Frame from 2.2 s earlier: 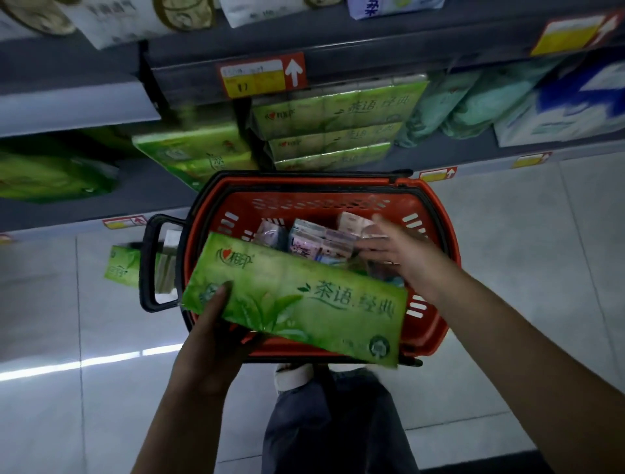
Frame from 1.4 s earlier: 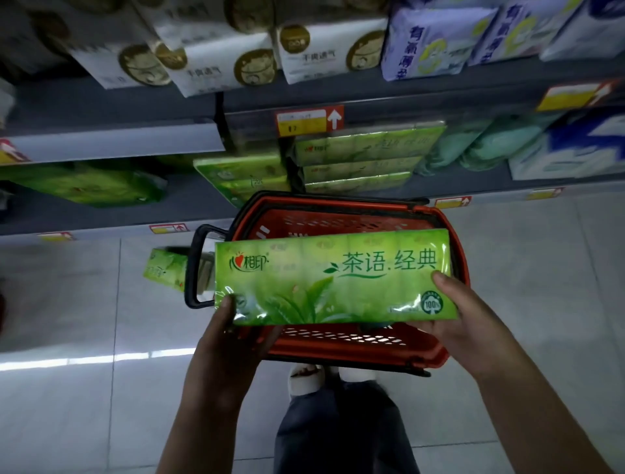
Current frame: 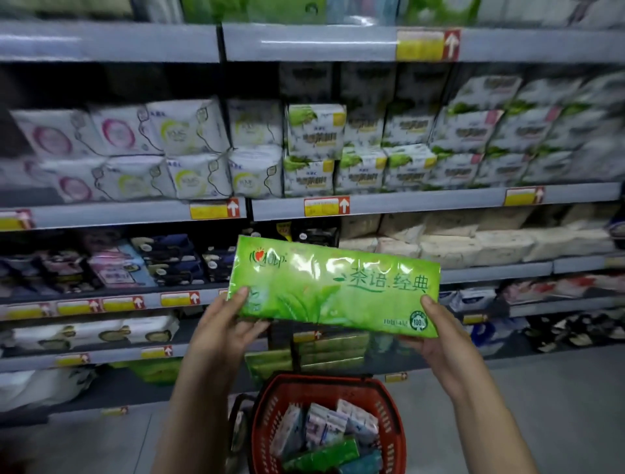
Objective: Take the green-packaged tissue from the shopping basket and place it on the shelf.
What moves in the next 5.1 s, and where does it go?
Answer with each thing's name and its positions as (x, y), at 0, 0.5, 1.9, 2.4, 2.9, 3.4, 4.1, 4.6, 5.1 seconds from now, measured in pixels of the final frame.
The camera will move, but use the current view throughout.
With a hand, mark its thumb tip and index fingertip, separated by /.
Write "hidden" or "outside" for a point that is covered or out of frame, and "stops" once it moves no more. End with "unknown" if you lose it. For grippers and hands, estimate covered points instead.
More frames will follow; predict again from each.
green tissue pack: (334, 286) (310, 253) (358, 134) (345, 125) (340, 99) outside outside outside outside
left hand: (247, 292)/(244, 287) (192, 274)/(199, 266) (279, 154)/(279, 154) (277, 128)/(264, 141) (255, 137)/(251, 128) (232, 21)/(230, 21) outside outside outside
right hand: (418, 298)/(408, 292) (413, 264)/(399, 245) (456, 120)/(435, 129) (438, 105)/(412, 125) (430, 86)/(428, 92) (450, 5)/(440, 4) outside outside outside

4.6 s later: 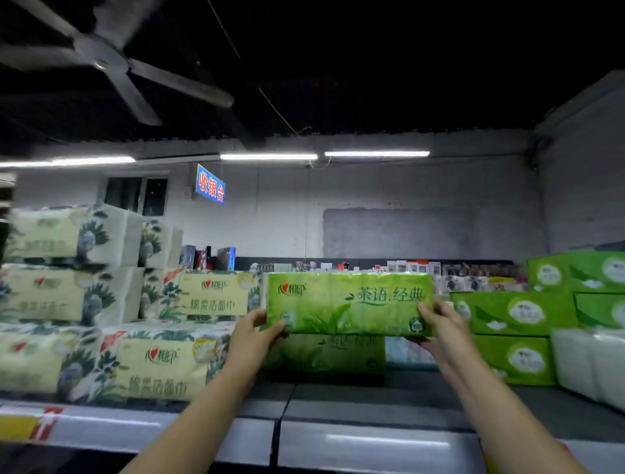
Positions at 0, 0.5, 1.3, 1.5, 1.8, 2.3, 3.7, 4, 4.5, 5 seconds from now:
green tissue pack: (350, 304) (324, 316) (319, 347) stops
left hand: (284, 326)/(278, 318) (289, 336)/(275, 323) (267, 353)/(262, 355) (267, 354)/(257, 361) (267, 346)/(251, 348) (277, 335)/(269, 348) (282, 346)/(278, 363) (305, 406)/(309, 429) outside outside
right hand: (417, 306)/(416, 294) (379, 314)/(383, 305) (374, 344)/(380, 338) (372, 349)/(380, 345) (373, 348)/(380, 345) (382, 329)/(396, 312) (458, 358)/(455, 355) (498, 396)/(492, 394) outside outside

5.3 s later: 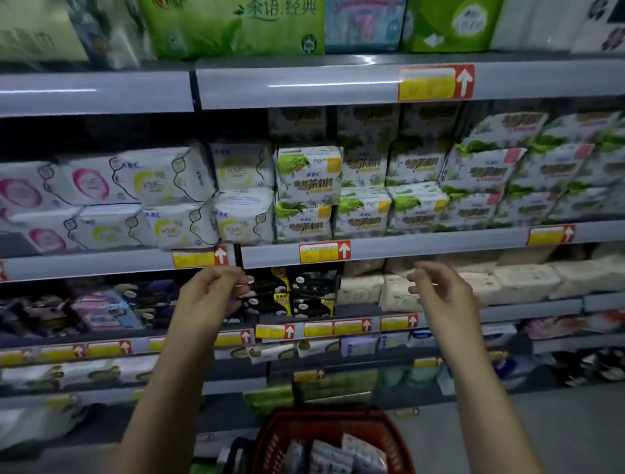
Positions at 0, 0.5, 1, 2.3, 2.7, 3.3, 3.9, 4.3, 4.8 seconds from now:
green tissue pack: hidden outside outside outside outside outside (324, 468) (325, 462) (327, 432)
left hand: (235, 268)/(245, 271) (251, 344)/(259, 353) (284, 387)/(292, 391) outside outside outside (287, 472)/(291, 471) (281, 463)/(286, 461) (279, 431)/(284, 429)
right hand: (416, 269)/(410, 264) (386, 358)/(381, 350) (375, 402)/(370, 398) (355, 472)/outside outside outside (360, 471)/(360, 458) (362, 461)/(363, 454) (375, 437)/(373, 430)

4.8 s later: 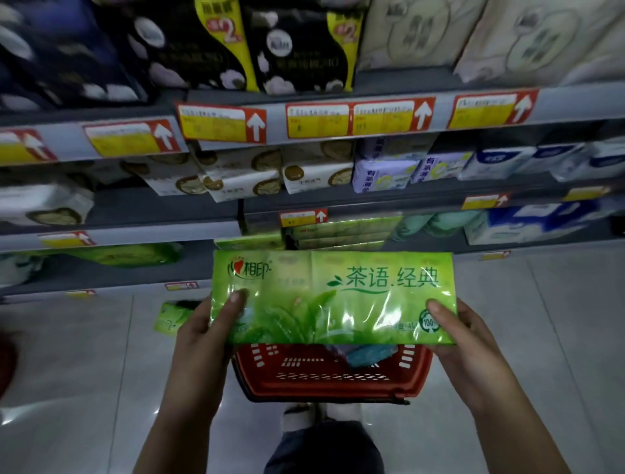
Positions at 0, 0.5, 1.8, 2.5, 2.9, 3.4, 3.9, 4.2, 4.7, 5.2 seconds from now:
green tissue pack: (333, 297) (369, 305) hidden hidden hidden hidden hidden hidden hidden hidden
left hand: (240, 300)/(254, 291) (128, 307)/(189, 283) unknown
right hand: (425, 307)/(415, 293) (564, 332)/(507, 289) unknown

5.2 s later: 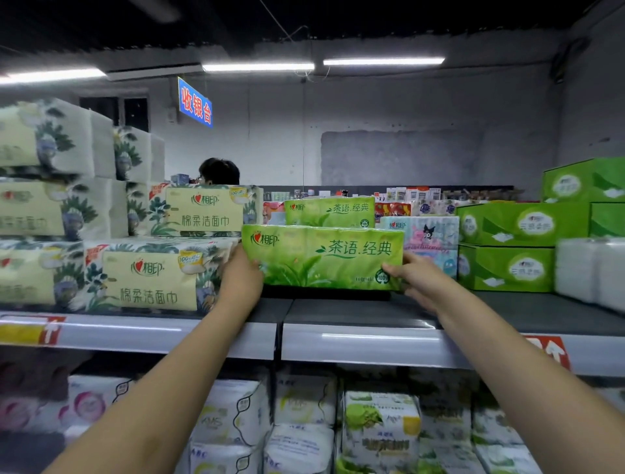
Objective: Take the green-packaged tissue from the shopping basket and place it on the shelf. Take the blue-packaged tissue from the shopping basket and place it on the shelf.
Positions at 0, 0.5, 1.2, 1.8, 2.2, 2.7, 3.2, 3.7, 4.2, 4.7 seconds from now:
green tissue pack: (322, 258) (320, 265) (318, 271) (314, 271) (314, 271) (314, 271) (314, 271) (314, 271) (314, 271) hidden
left hand: (251, 264)/(251, 255) (245, 265)/(244, 226) (250, 259)/(246, 246) (237, 241)/(247, 246) (249, 242)/(255, 255) (267, 265)/(268, 270) (248, 385)/(263, 397) outside outside outside
right hand: (379, 267)/(378, 256) (376, 273)/(378, 263) (369, 278)/(380, 264) (416, 234)/(404, 244) (448, 224)/(429, 233) (512, 266)/(480, 285) (522, 403)/(500, 406) outside outside outside

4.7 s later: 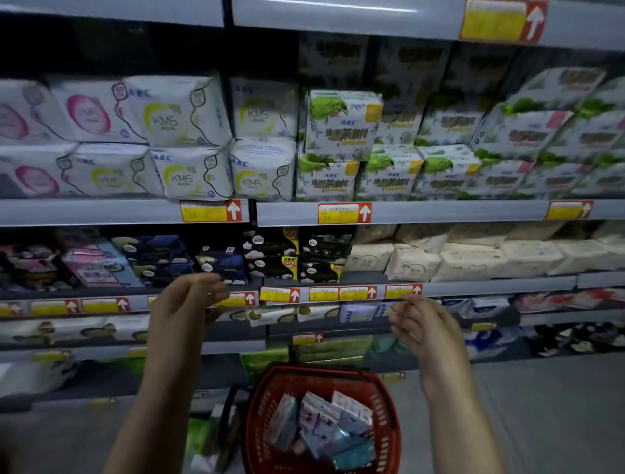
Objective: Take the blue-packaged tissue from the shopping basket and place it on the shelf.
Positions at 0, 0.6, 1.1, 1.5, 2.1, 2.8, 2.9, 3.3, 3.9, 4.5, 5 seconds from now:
blue cartoon tissue pack: (349, 451) (349, 451) (349, 451) (349, 451) (349, 454) (352, 448) (352, 447) (353, 442) (355, 435) (362, 391) (421, 314)
left hand: (209, 277)/(225, 278) (289, 335)/(303, 340) (295, 380)/(304, 385) (299, 423)/(305, 424) (290, 446)/(295, 446) (299, 447)/(303, 446) (304, 447)/(309, 446) (330, 439)/(327, 447) (343, 439)/(340, 445) (346, 396)/(333, 394) (394, 340)/(380, 322)
right hand: (412, 299)/(402, 297) (424, 366)/(413, 361) (406, 412)/(400, 412) (369, 435)/(367, 434) (337, 452)/(347, 465) (347, 447)/(353, 451) (349, 445)/(355, 449) (350, 443)/(355, 445) (351, 441)/(356, 449) (411, 395)/(389, 395) (478, 340)/(446, 333)

